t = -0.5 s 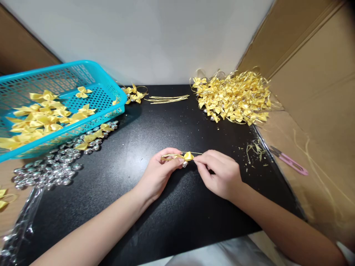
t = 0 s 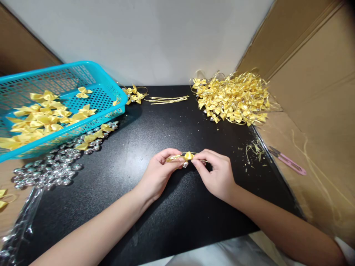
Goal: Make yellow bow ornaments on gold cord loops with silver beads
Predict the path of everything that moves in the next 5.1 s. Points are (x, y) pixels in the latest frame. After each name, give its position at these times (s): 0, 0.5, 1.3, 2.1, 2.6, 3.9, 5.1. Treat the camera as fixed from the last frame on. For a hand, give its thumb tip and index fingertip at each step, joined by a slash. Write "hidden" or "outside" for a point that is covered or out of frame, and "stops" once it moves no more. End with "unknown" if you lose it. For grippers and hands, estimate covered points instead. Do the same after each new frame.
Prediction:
yellow ribbon bow with silver bead: (188, 157) (187, 155) (187, 158) (182, 152) (180, 151) (182, 156) (187, 158)
gold cord with needle: (202, 160) (203, 161) (199, 156) (236, 155) (232, 160) (186, 166) (188, 174)
left hand: (187, 162)/(181, 157) (186, 160)/(179, 155) (188, 159)/(180, 155) (184, 153)/(176, 151) (182, 152)/(175, 150) (185, 159)/(175, 157) (188, 161)/(175, 160)

